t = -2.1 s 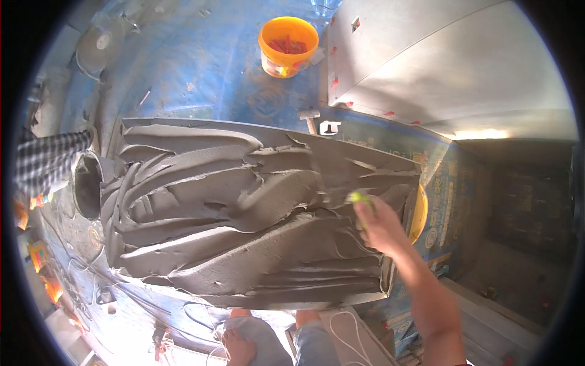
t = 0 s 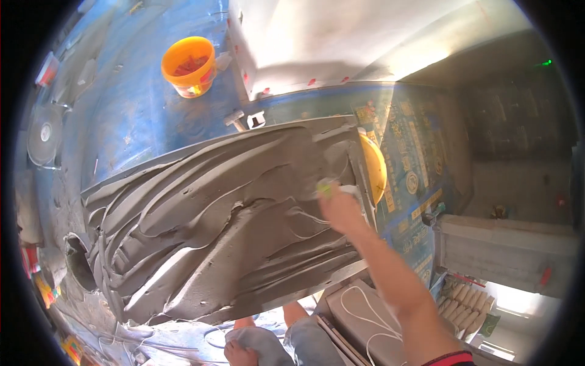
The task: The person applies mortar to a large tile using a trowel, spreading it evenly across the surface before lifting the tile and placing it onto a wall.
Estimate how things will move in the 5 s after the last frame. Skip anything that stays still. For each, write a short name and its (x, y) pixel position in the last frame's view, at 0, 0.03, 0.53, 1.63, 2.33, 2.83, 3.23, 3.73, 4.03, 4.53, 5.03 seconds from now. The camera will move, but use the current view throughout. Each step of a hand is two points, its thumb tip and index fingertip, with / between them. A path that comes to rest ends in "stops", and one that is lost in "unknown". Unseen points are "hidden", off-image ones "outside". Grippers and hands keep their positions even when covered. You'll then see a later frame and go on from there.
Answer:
trowel with green handle: (313, 170) (329, 164) (235, 209) (132, 302) (292, 244) (198, 277) (195, 293) (215, 302) (225, 307) (156, 333) (254, 313)
left hand: (248, 345)/(239, 342) (249, 344)/(241, 341) (260, 344)/(245, 334) (222, 365)/(205, 355) outside/(221, 362) outside/(211, 359) outside/(211, 358) outside/(207, 359) outside/(210, 360) stops
right hand: (308, 200)/(321, 194) (326, 190)/(338, 186) (247, 230)/(252, 230) (142, 316)/(152, 310) (292, 258)/(292, 263) (210, 304)/(223, 298) (198, 312)/(208, 314) (216, 332)/(222, 324) (236, 323)/(235, 331) (170, 360)/(171, 353) (251, 339)/(258, 334)

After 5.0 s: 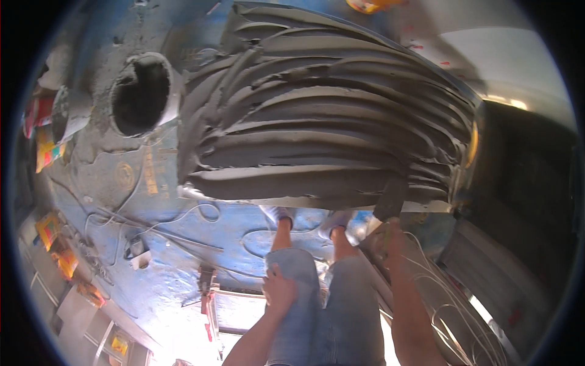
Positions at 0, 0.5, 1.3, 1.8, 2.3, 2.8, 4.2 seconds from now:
trowel with green handle: (388, 206) (218, 192) (420, 206) (375, 209) (408, 216) (447, 219) (437, 179)
right hand: (371, 235)/(375, 231) (215, 240)/(226, 233) (421, 218)/(413, 225) (371, 242)/(376, 239) (418, 235)/(409, 237) (450, 232)/(441, 238) (434, 204)/(435, 205)

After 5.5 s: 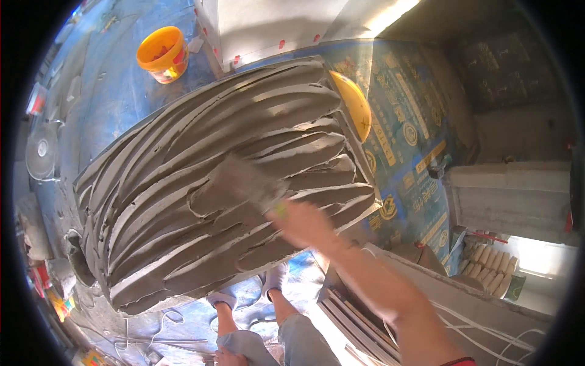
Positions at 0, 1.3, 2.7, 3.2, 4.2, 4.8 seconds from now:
trowel with green handle: (253, 188) (277, 128) (97, 243) (90, 244) (102, 295) (118, 316)
left hand: (244, 353)/(234, 352) (233, 353)/(226, 351) (225, 351)/(218, 347) (220, 353)/(206, 342) (226, 351)/(210, 342) (223, 349)/(211, 341)
right hand: (276, 216)/(290, 210) (292, 129)/(286, 147) (104, 259)/(115, 267) (94, 247)/(104, 253) (110, 309)/(115, 299) (122, 326)/(132, 320)

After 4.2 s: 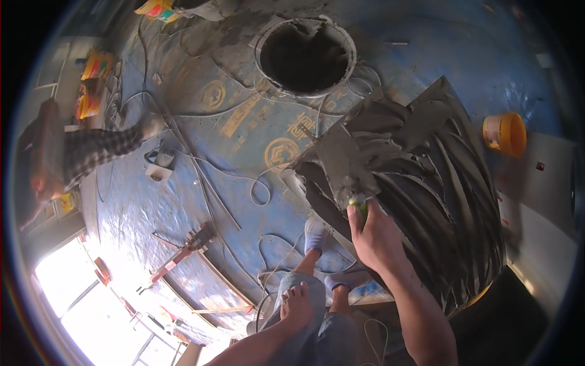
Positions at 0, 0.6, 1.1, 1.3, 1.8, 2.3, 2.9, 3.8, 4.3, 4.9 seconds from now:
trowel with green handle: (346, 171) (291, 180) (360, 151) (370, 120) (325, 191) (371, 165) (364, 202) (380, 226) (395, 268) (346, 260)
left hand: (309, 305)/(302, 283) (311, 302)/(304, 284) (314, 302)/(303, 283) (313, 304)/(301, 283) (314, 304)/(302, 284) (310, 306)/(299, 285) (304, 306)/(296, 283) (296, 305)/(290, 281) (290, 307)/(287, 286) (284, 313)/(281, 294)
right hand: (351, 210)/(364, 211) (292, 203)/(308, 213) (377, 187)/(389, 185) (394, 144)/(404, 141) (348, 231)/(362, 223) (385, 196)/(382, 208) (366, 239)/(377, 238) (360, 261)/(368, 262) (377, 295)/(376, 294) (322, 291)/(324, 288)

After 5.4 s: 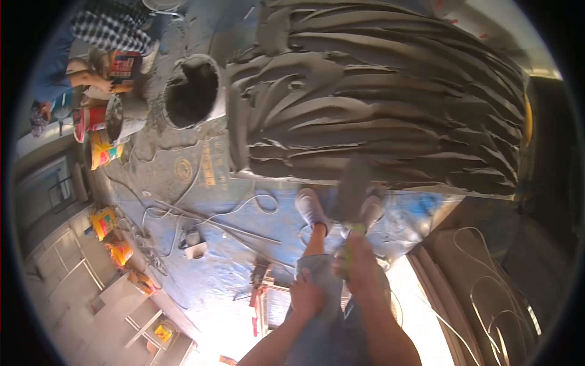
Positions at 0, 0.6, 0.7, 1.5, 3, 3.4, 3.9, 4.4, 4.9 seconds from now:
trowel with green handle: (353, 198) (358, 219) (366, 221) (270, 202) (425, 171) (494, 192) (392, 196) (483, 204) (516, 193)
left hand: (320, 289)/(305, 270) (303, 284)/(291, 266) (302, 285)/(291, 266) (308, 286)/(296, 267) (351, 273)/(333, 254) (372, 266)/(357, 245) (358, 260)/(349, 244) (376, 255)/(361, 236) (377, 260)/(366, 239)
right hand: (353, 233)/(346, 242) (366, 276)/(375, 261) (375, 273)/(384, 259) (295, 229)/(302, 220) (423, 204)/(417, 210) (488, 218)/(484, 223) (383, 250)/(391, 232) (480, 241)/(486, 239) (516, 214)/(510, 215)

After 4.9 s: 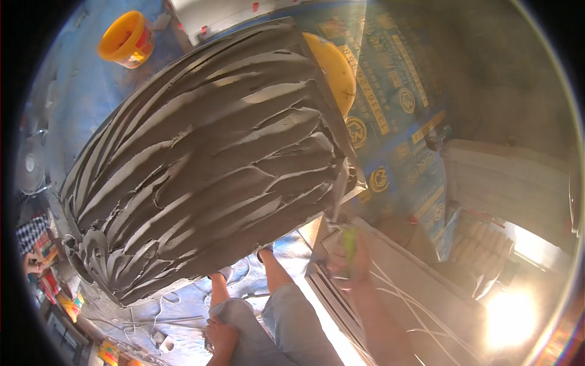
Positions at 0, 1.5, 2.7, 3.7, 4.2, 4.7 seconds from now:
trowel with green handle: (341, 199) (224, 118) (206, 141) (107, 171) (70, 218) (59, 194)
left hand: (229, 327)/(211, 316) (238, 325)/(231, 323) (236, 328)/(217, 319) (217, 327)/(201, 316) (208, 322)/(199, 316) (218, 323)/(215, 319)
right hand: (353, 229)/(338, 239) (251, 146)/(271, 142) (221, 151)/(220, 172) (116, 165)/(115, 185) (79, 238)/(86, 230) (67, 212)/(75, 212)

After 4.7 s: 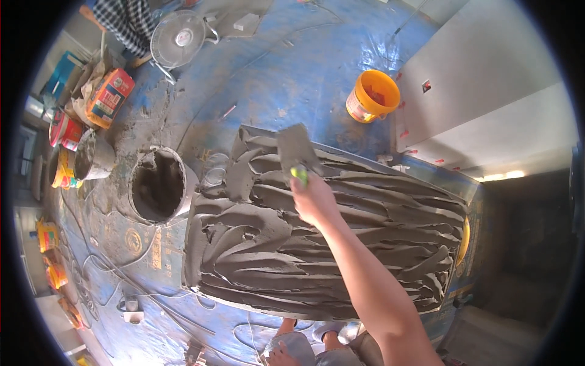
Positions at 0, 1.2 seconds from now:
trowel with green handle: (298, 154) (438, 187)
left hand: (289, 359)/(282, 354) (327, 341)/(315, 338)
right hand: (294, 181)/(297, 190) (438, 202)/(436, 208)

